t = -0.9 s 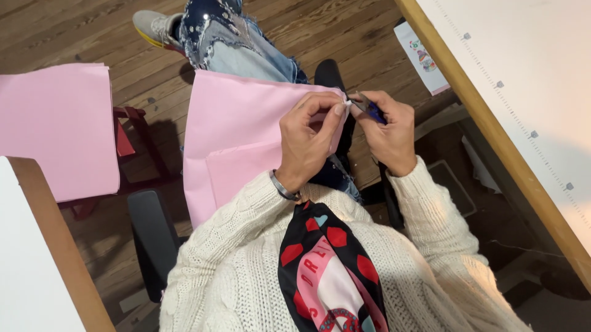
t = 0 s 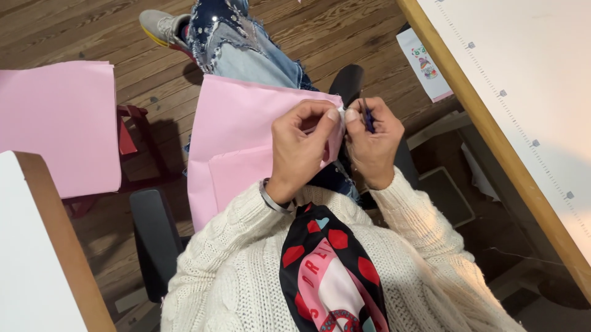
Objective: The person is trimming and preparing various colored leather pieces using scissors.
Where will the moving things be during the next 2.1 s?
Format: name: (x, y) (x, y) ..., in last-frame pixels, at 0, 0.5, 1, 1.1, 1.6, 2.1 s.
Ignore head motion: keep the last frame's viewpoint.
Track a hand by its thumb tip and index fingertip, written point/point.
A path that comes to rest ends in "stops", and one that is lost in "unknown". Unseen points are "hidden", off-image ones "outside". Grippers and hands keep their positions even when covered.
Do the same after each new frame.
small dark blue scissors: (367, 116) (369, 113) (360, 136) stops
right hand: (351, 111)/(349, 113) (351, 109)/(350, 112) (372, 127)/(351, 149) (372, 125)/(350, 147) (370, 124)/(353, 149) (371, 124)/(356, 148)

